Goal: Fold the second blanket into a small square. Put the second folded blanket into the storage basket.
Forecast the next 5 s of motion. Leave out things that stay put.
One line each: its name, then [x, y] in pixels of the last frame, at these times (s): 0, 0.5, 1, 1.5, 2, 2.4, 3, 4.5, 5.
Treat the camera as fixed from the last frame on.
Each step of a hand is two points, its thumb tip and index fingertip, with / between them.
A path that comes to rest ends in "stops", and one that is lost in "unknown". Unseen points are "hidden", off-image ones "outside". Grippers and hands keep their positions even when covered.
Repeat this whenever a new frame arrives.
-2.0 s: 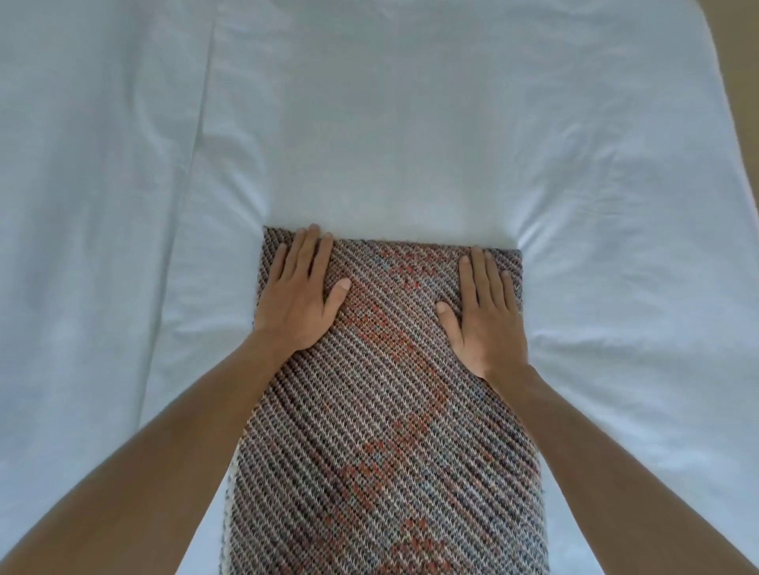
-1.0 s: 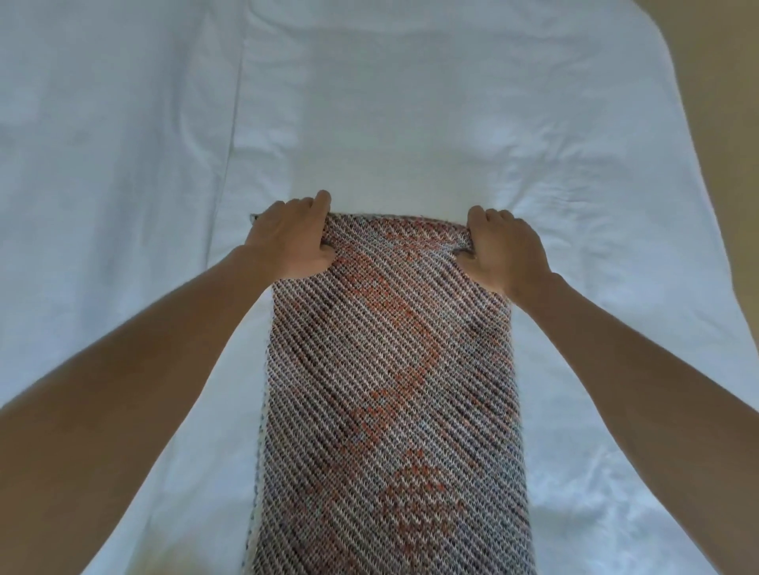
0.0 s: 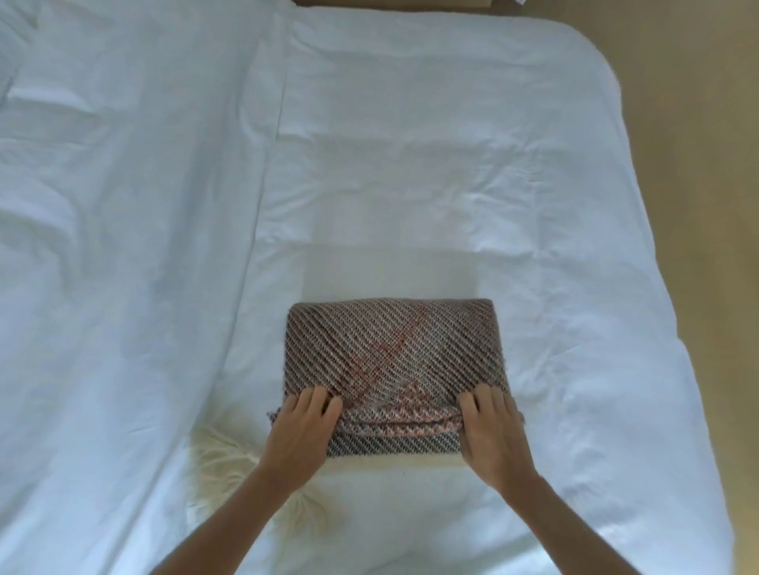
brown and orange woven blanket: [395, 377] [390, 391] [393, 386] [392, 387] [392, 385] [394, 386] [396, 387] outside outside
left hand: [313, 423]/[327, 414] [309, 494]/[321, 457] [384, 357]/[365, 320] [343, 348]/[318, 316] [374, 386]/[352, 348] [373, 395]/[353, 361] [330, 392]/[291, 372] outside outside
right hand: [475, 430]/[469, 415] [465, 495]/[453, 456] [407, 357]/[423, 325] [442, 357]/[462, 326] [400, 389]/[418, 353] [409, 397]/[424, 362] [452, 403]/[488, 372] [401, 543]/[410, 507] outside

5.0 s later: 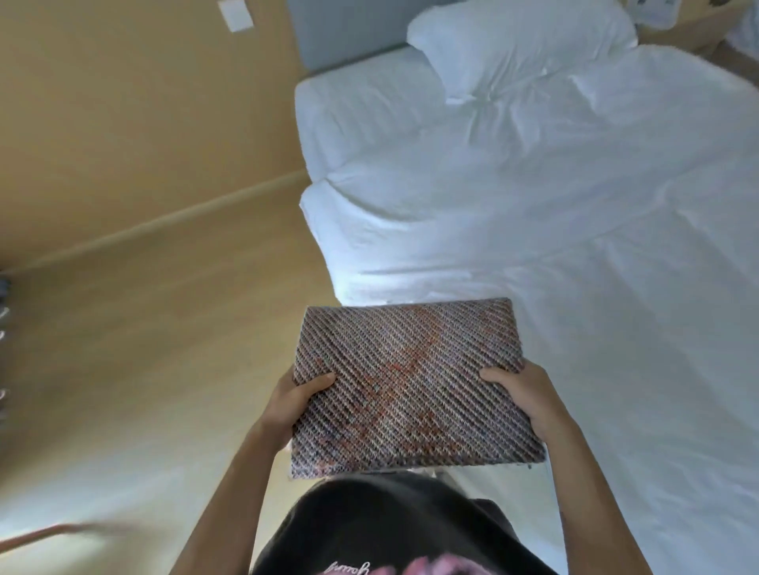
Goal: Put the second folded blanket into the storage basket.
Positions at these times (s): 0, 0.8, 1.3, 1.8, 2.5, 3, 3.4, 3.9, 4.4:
brown and orange woven blanket: [414, 388] outside outside outside outside outside outside outside outside
left hand: [335, 378]/[329, 366] outside outside outside outside outside outside outside outside
right hand: [475, 368]/[485, 358] [168, 512]/[176, 494] outside outside outside outside outside outside outside

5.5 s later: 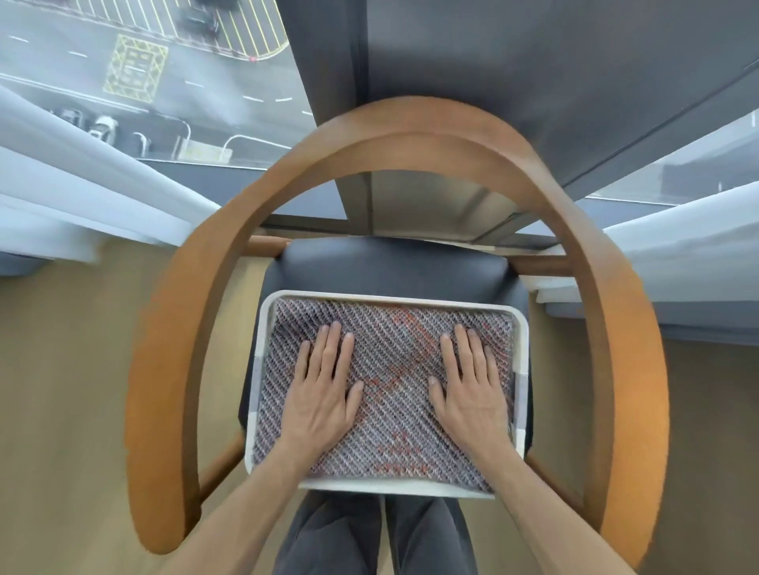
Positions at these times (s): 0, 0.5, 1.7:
left hand: [358, 383]/[343, 335] [364, 371]/[349, 325] [362, 412]/[350, 362]
right hand: [436, 376]/[449, 335] [385, 371]/[399, 327] [406, 411]/[422, 367]

